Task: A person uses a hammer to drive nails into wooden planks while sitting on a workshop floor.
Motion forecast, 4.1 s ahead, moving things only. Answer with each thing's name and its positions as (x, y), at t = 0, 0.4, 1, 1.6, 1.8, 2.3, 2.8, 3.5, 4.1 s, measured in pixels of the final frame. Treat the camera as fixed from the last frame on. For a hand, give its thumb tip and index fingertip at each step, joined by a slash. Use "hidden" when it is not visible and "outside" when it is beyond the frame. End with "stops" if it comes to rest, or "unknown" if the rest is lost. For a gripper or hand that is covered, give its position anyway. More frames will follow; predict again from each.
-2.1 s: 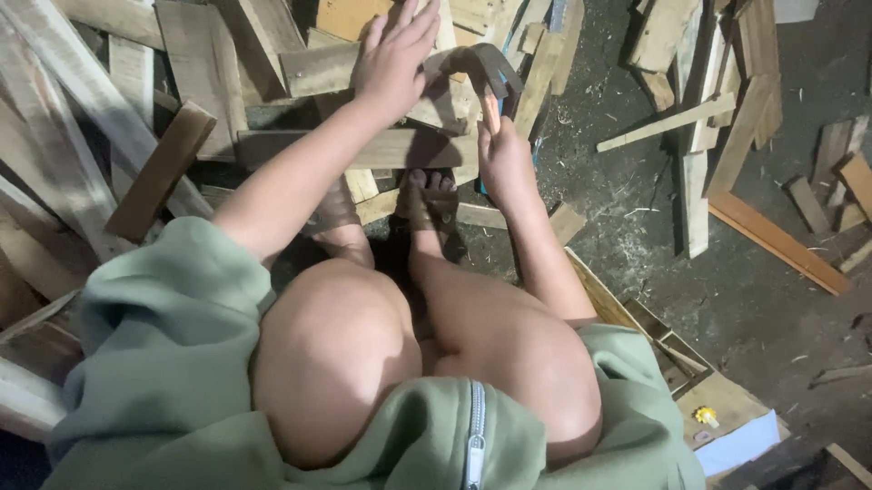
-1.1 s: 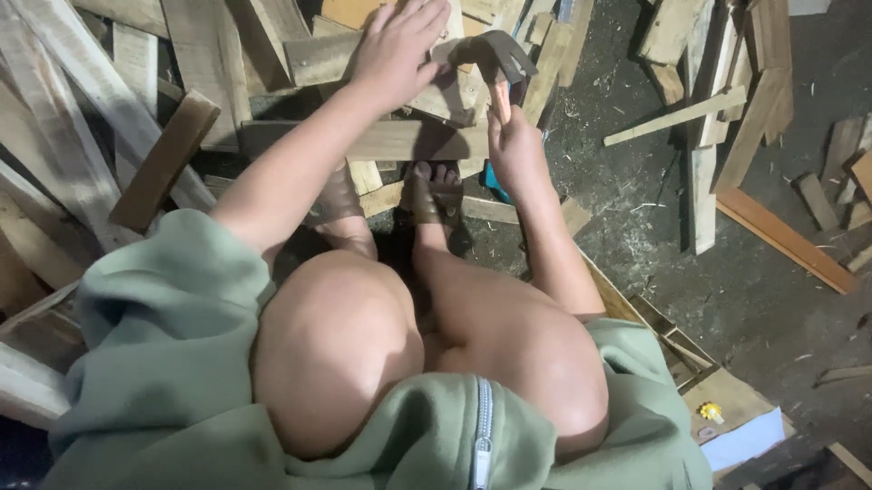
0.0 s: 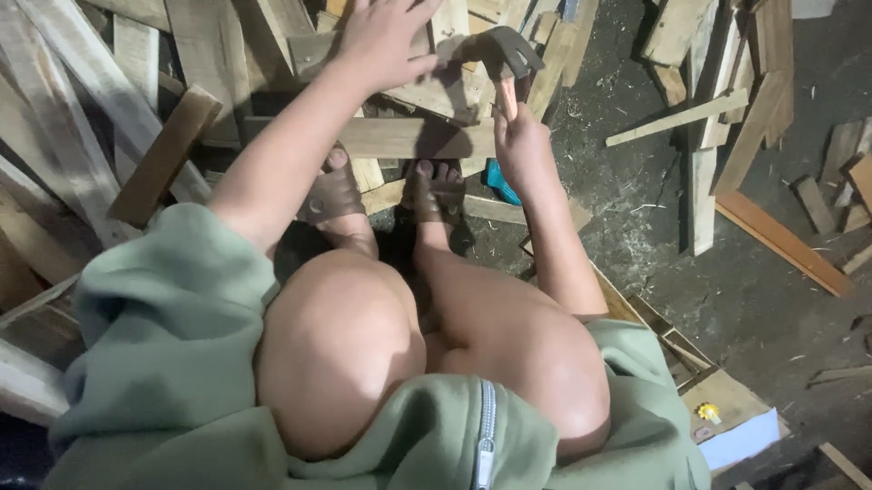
claw hammer: (508, 88) (523, 82) (496, 75) (501, 80) (508, 81) (535, 98) (535, 107) (546, 108) (548, 117)
frame of nailed wooden planks: (450, 27) (446, 30) (448, 36) (450, 38) (451, 37) (458, 23) outside (486, 48) (490, 83)
left hand: (434, 58)/outside (428, 68)/outside (449, 77)/(448, 1) (446, 79)/(445, 2) (429, 83)/(442, 2) (432, 83)/(424, 9) (350, 1)/outside (411, 73)/(440, 63) (405, 151)/(431, 120)
right hand: (501, 119)/(506, 124) (515, 112)/(520, 110) (491, 104)/(504, 113) (493, 104)/(500, 105) (498, 107)/(505, 97) (519, 121)/(521, 129) (521, 130)/(522, 139) (534, 128)/(529, 135) (538, 128)/(533, 142)

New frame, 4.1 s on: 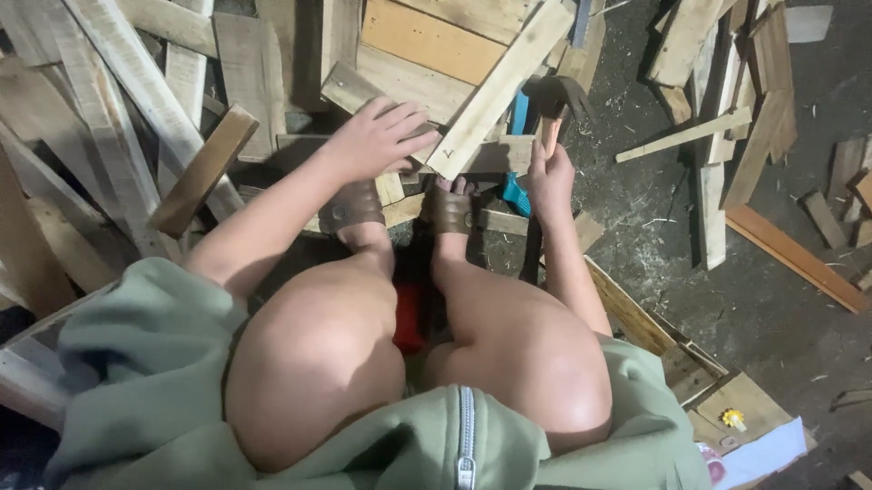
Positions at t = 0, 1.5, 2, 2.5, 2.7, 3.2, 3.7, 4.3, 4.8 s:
claw hammer: (549, 131) (539, 122) (527, 129) (515, 116) (508, 120) (502, 128) (502, 135) (504, 141) (531, 142)
frame of nailed wooden planks: (490, 98) (461, 97) (468, 83) stops
left hand: (410, 164)/(434, 134) (409, 145)/(424, 106) (426, 124)/(437, 87) (433, 124)/(440, 71) (430, 123)/(443, 78) (417, 132)/(462, 62) stops
right hand: (539, 141)/(535, 155) (525, 139)/(523, 141) (516, 150)/(516, 142) (507, 138)/(510, 143) (503, 141)/(504, 146) (499, 150)/(498, 144) (498, 155)/(497, 141) (501, 159)/(499, 150) (521, 160)/(518, 153)

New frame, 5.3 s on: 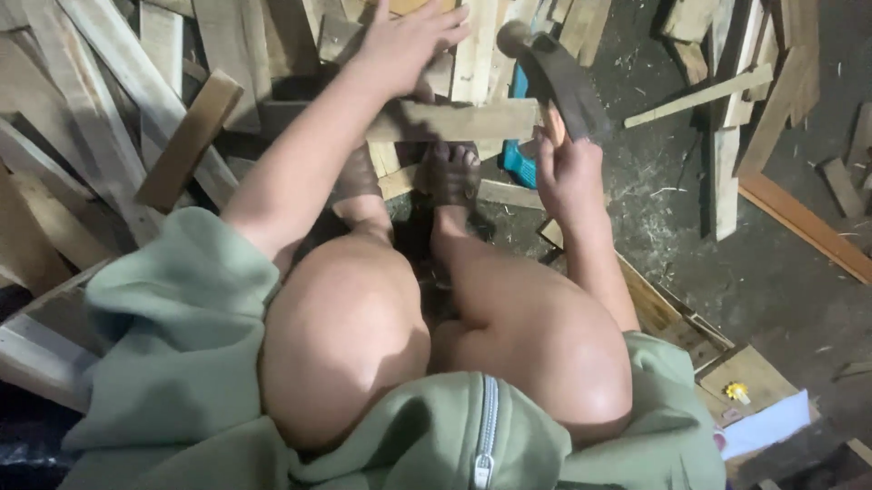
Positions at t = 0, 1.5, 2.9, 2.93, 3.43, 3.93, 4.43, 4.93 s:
claw hammer: (553, 114) (564, 104) (565, 94) (562, 96) (573, 108) (582, 104) (626, 111) (636, 120)
frame of nailed wooden planks: (474, 49) (478, 51) (472, 48) (472, 47) (478, 33) outside (535, 74) (438, 124)
left hand: (415, 84)/(472, 26) (421, 95)/(473, 32) (425, 114)/(464, 33) (427, 117)/(464, 35) (407, 52)/(448, 2) outside (448, 73)/(484, 67) (310, 80)/(394, 94)
right hand: (543, 140)/(542, 134) (549, 132)/(549, 129) (551, 126)/(549, 131) (548, 127)/(546, 132) (558, 129)/(548, 141) (567, 127)/(558, 142) (607, 122)/(598, 136) (614, 134)/(604, 145)

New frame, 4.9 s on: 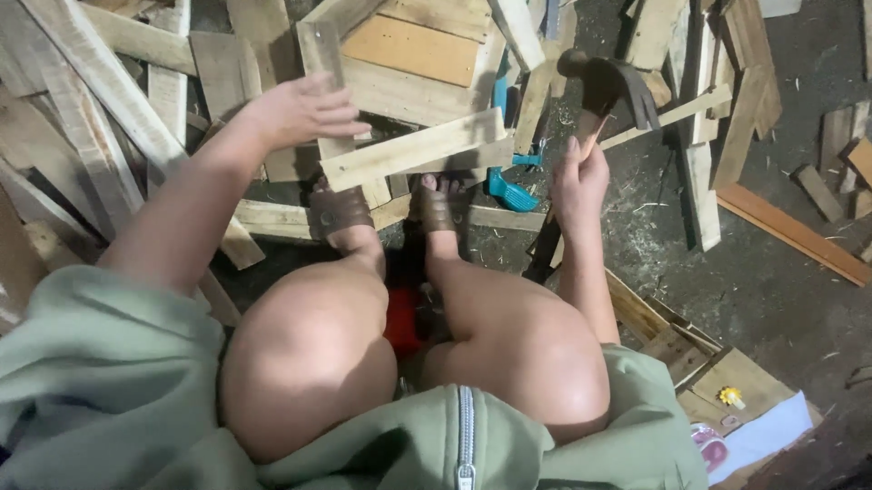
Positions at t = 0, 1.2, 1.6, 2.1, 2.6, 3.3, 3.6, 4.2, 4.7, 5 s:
claw hammer: (590, 129) (553, 67) (505, 89) (509, 89) (507, 99) (542, 5) outside outside outside (549, 1)
frame of nailed wooden planks: (413, 147) (406, 151) (378, 148) (384, 140) (378, 138) (380, 140) (380, 141) (380, 131) (378, 106) (380, 101)
left hand: (292, 114)/(370, 122) (318, 173)/(319, 154) (288, 156)/(287, 144) (292, 146)/(284, 136) (291, 138)/(279, 132) (296, 154)/(293, 141) (294, 153)/(292, 140) (288, 147)/(289, 135) (286, 122)/(283, 108) (288, 117)/(283, 102)
right hand: (572, 143)/(565, 154) (514, 78)/(531, 74) (465, 109)/(489, 109) (493, 94)/(486, 106) (464, 120)/(492, 122) (501, 16)/(518, 6) outside outside (520, 12)/outside (518, 24)/(525, 11)

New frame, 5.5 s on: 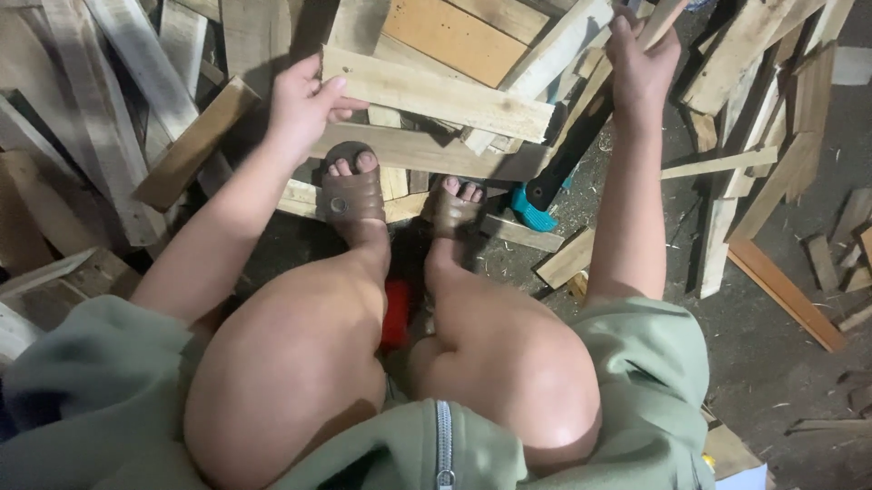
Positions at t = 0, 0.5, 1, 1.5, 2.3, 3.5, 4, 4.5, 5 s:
claw hammer: (657, 27) (628, 75) (604, 79) (572, 135) (528, 127) (484, 116) (483, 112) stops
frame of nailed wooden planks: (439, 94) (450, 83) (454, 86) (432, 104) (448, 90) stops
left hand: (338, 86)/(342, 61) (355, 103)/(355, 67) (357, 100)/(363, 75) (344, 89)/(352, 67) (386, 89)/(378, 40) (396, 95)/(387, 43) (412, 68)/(371, 58) (396, 71)/(369, 82) (398, 68)/(364, 76)
right hand: (621, 28)/(626, 26) (601, 85)/(593, 69) (577, 88)/(576, 78) (554, 152)/(547, 135) (515, 148)/(513, 151) (474, 126)/(470, 142) stops

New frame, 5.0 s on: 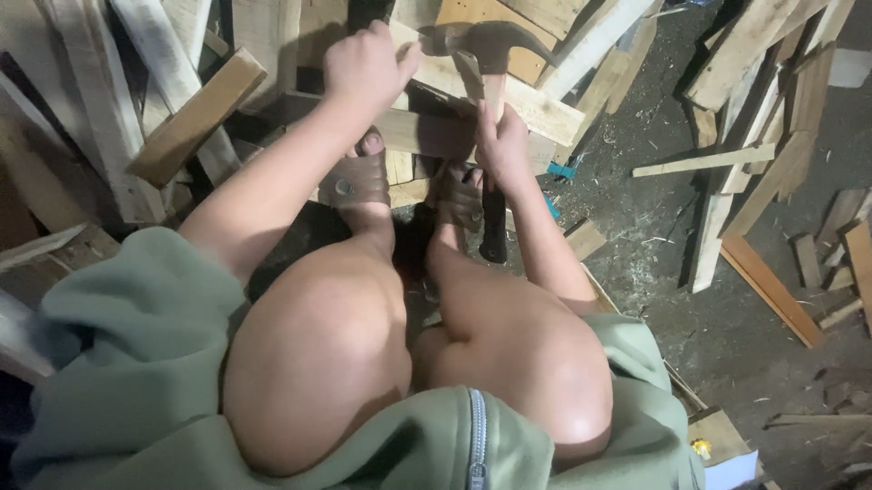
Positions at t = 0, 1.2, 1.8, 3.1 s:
claw hammer: (492, 93) (520, 90) (526, 114) (532, 121)
frame of nailed wooden planks: (461, 75) (452, 63) (474, 71) (506, 68)
left hand: (412, 43)/(375, 48) (347, 26)/(354, 32) (412, 59)/(409, 61) (406, 59)/(409, 64)
right hand: (484, 108)/(480, 124) (504, 110)/(507, 106) (515, 131)/(514, 131) (519, 134)/(520, 131)

